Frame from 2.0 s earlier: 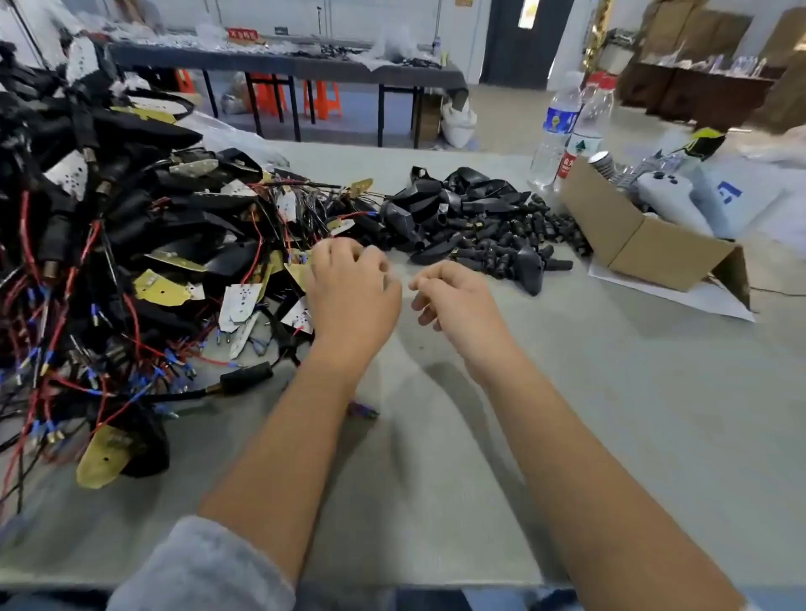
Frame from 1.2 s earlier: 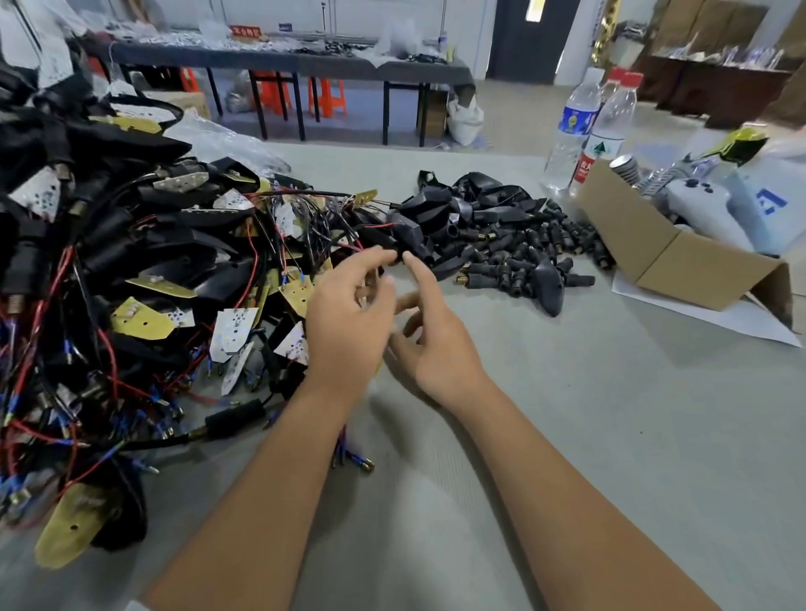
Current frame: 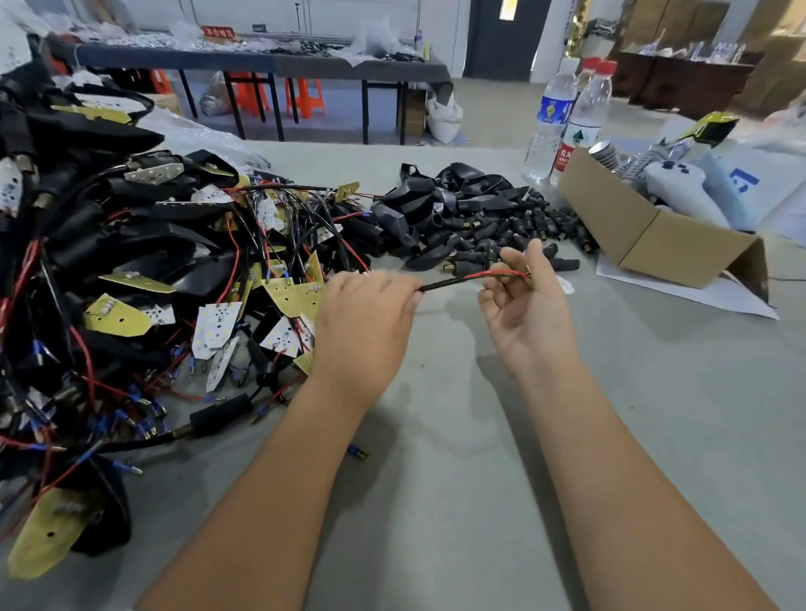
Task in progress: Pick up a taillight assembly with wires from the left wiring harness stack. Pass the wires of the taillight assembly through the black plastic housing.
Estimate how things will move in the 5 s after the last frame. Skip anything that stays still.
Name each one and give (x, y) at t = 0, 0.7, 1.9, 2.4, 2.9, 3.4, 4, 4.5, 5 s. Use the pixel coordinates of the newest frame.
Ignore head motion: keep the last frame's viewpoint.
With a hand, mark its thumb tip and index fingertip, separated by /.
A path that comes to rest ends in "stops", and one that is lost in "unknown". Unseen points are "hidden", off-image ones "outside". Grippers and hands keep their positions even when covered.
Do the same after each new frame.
LED circuit board with red and black wires: (558, 283) (589, 277) (620, 310) (657, 300) (690, 338) (720, 344) (687, 338) (693, 348) (681, 349)
black plastic taillight housing: (534, 271) (534, 271) (534, 271) (523, 263) (513, 256) (504, 249) (492, 249) (440, 309) (434, 332)
left hand: (410, 288)/(408, 295) (454, 310)/(459, 287) (412, 299)/(411, 307) (410, 318)/(424, 315) (414, 322)/(422, 302) (415, 321)/(425, 309) (412, 322)/(427, 320) (414, 314)/(409, 271) (430, 337)/(430, 286)
right hand: (530, 242)/(503, 256) (472, 247)/(438, 278) (459, 264)/(441, 273) (492, 253)/(480, 264) (499, 268)/(490, 277) (519, 275)/(495, 280) (494, 260)/(475, 267) (482, 272)/(462, 277) (462, 275)/(446, 286)

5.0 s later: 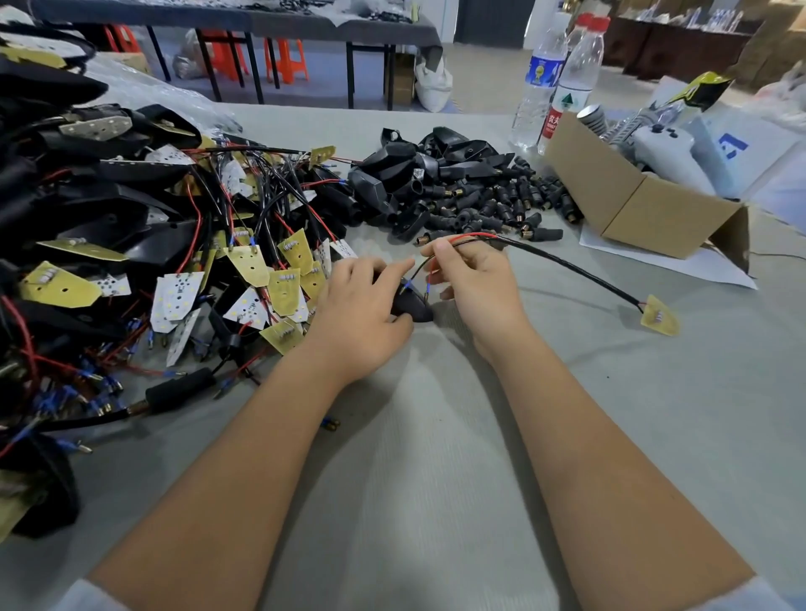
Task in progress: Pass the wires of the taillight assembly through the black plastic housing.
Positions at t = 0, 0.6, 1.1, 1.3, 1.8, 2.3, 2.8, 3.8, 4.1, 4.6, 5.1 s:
LED circuit board with red and black wires: (659, 316) (660, 322) (651, 323) (659, 325) (646, 325) (622, 324) (569, 311) (538, 315) (542, 317) (456, 281) (429, 290)
black plastic taillight housing: (411, 302) (386, 282) (388, 243) (409, 235) (413, 250) (395, 254) (392, 260) (421, 250) (444, 238) (392, 242) (336, 235)
left hand: (406, 308)/(407, 254) (370, 246)/(379, 274) (368, 236)/(376, 236) (381, 273)/(382, 242) (395, 267)/(395, 243) (362, 249)/(366, 244) (305, 232)/(318, 239) (319, 208)/(368, 229) (363, 223)/(391, 238) (343, 218)/(374, 207) (271, 209)/(311, 210)
right hand: (439, 242)/(422, 254) (428, 243)/(421, 249) (419, 251)/(411, 261) (427, 249)/(420, 259) (411, 255)/(406, 258) (413, 254)/(399, 266) (454, 265)/(446, 269) (435, 243)/(431, 244) (463, 236)/(447, 221) (429, 260)/(423, 242) (416, 295)/(412, 265)

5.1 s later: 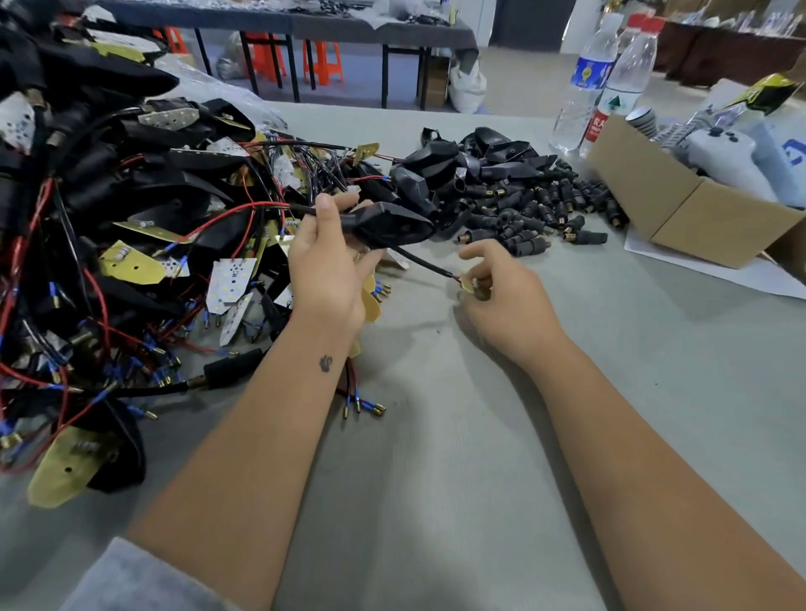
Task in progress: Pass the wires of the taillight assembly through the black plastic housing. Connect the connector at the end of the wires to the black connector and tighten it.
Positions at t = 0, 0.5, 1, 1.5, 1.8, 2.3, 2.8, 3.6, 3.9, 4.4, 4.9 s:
LED circuit board with red and black wires: (471, 286) (485, 256) (474, 265) (471, 258) (466, 262) (459, 268) (459, 266) (438, 302) (439, 300) (431, 320) (455, 353)
black plastic taillight housing: (388, 226) (421, 241) (444, 259) (461, 264) (456, 264) (449, 258) (459, 266) (439, 303) (440, 300) (432, 321) (457, 354)
left hand: (324, 200)/(362, 201) (373, 218)/(403, 218) (408, 237)/(436, 245) (430, 246)/(440, 237) (449, 274)/(440, 238) (446, 287)/(444, 242) (445, 260)/(441, 232) (413, 243)/(444, 245) (398, 227)/(420, 223) (414, 243)/(430, 246) (459, 272)/(472, 292)
right hand: (456, 291)/(454, 262) (473, 262)/(467, 257) (479, 258)/(478, 258) (481, 263)/(481, 251) (478, 262)/(477, 259) (469, 264)/(471, 261) (465, 261)/(479, 235) (444, 293)/(450, 282) (445, 292)/(448, 279) (437, 295)/(458, 301) (461, 252)/(453, 268)

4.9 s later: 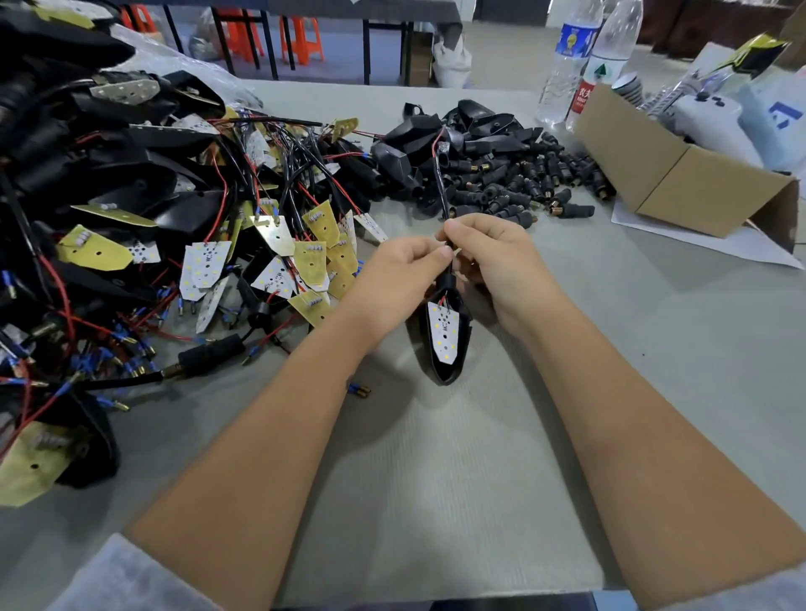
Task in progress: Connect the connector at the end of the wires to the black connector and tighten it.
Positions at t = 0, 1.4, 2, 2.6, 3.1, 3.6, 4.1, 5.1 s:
LED circuit board with red and black wires: (443, 331) (496, 426) (482, 461) (483, 466) (472, 472) (451, 470) stops
black plastic taillight housing: (445, 333) (467, 413) (452, 440) (452, 445) (446, 452) (443, 458) (445, 466) (447, 469)
black cylindrical connector with threaded tip: (519, 219) (503, 220) (494, 236) (485, 217) (475, 197) (458, 218) (471, 217) (474, 225)
left hand: (445, 249)/(459, 269) (406, 219)/(428, 227) (399, 229)/(424, 226) (409, 220)/(422, 230) (407, 216)/(419, 228) (411, 219)/(414, 218) (416, 217)/(424, 220) (418, 217)/(387, 219)
right hand: (446, 228)/(439, 245) (490, 229)/(491, 204) (491, 236)/(498, 233) (470, 203)/(473, 200) (488, 181)/(459, 189) (462, 201)/(458, 208) (475, 201)/(471, 200) (477, 219)/(477, 208)

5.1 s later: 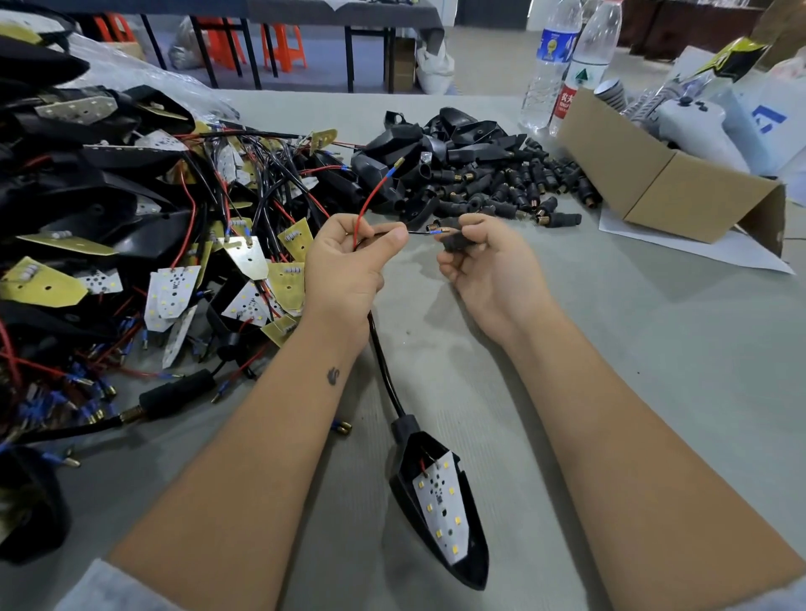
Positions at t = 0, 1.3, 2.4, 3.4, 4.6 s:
LED circuit board with red and black wires: (442, 506) (437, 508) (429, 518) (433, 541) (446, 559)
black plastic taillight housing: (437, 504) (435, 510) (437, 531) (439, 547) (442, 550)
black cylindrical connector with threaded tip: (458, 241) (442, 234) (470, 238) (449, 243) (454, 233)
left hand: (399, 235)/(366, 238) (401, 251)/(400, 237) (418, 245)/(429, 245) (415, 242)/(424, 246) (434, 247)/(424, 245)
right hand: (461, 234)/(460, 223) (432, 236)/(432, 222) (500, 218)/(464, 225) (472, 213)/(439, 228) (442, 226)/(453, 217)

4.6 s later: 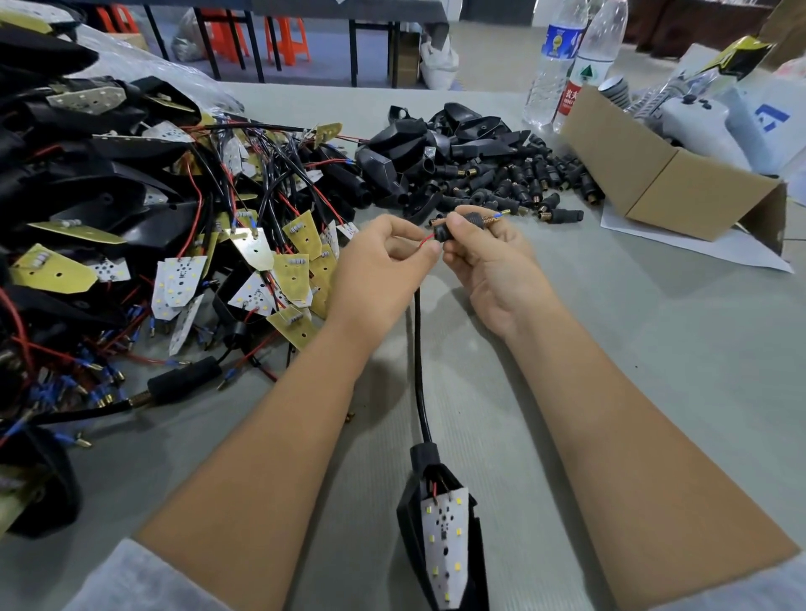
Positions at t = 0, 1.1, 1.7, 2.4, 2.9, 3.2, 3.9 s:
LED circuit board with red and black wires: (445, 544) (432, 490) (384, 448) (380, 434) stops
black plastic taillight housing: (441, 535) (429, 500) (381, 455) (380, 440) stops
black cylindrical connector with threaded tip: (457, 227) (485, 224) (477, 224) (468, 232) (470, 233) (471, 237) (449, 236)
left hand: (437, 240)/(428, 238) (434, 253)/(442, 258) (419, 246)/(435, 250) (426, 250)/(437, 259) (435, 250)/(443, 251) (438, 255)/(448, 254) (413, 254)/(427, 246)
right hand: (446, 220)/(456, 211) (520, 203)/(478, 200) (508, 203)/(469, 203) (504, 200)/(467, 218) (502, 200)/(470, 221) (502, 200)/(478, 225) (466, 202)/(439, 220)

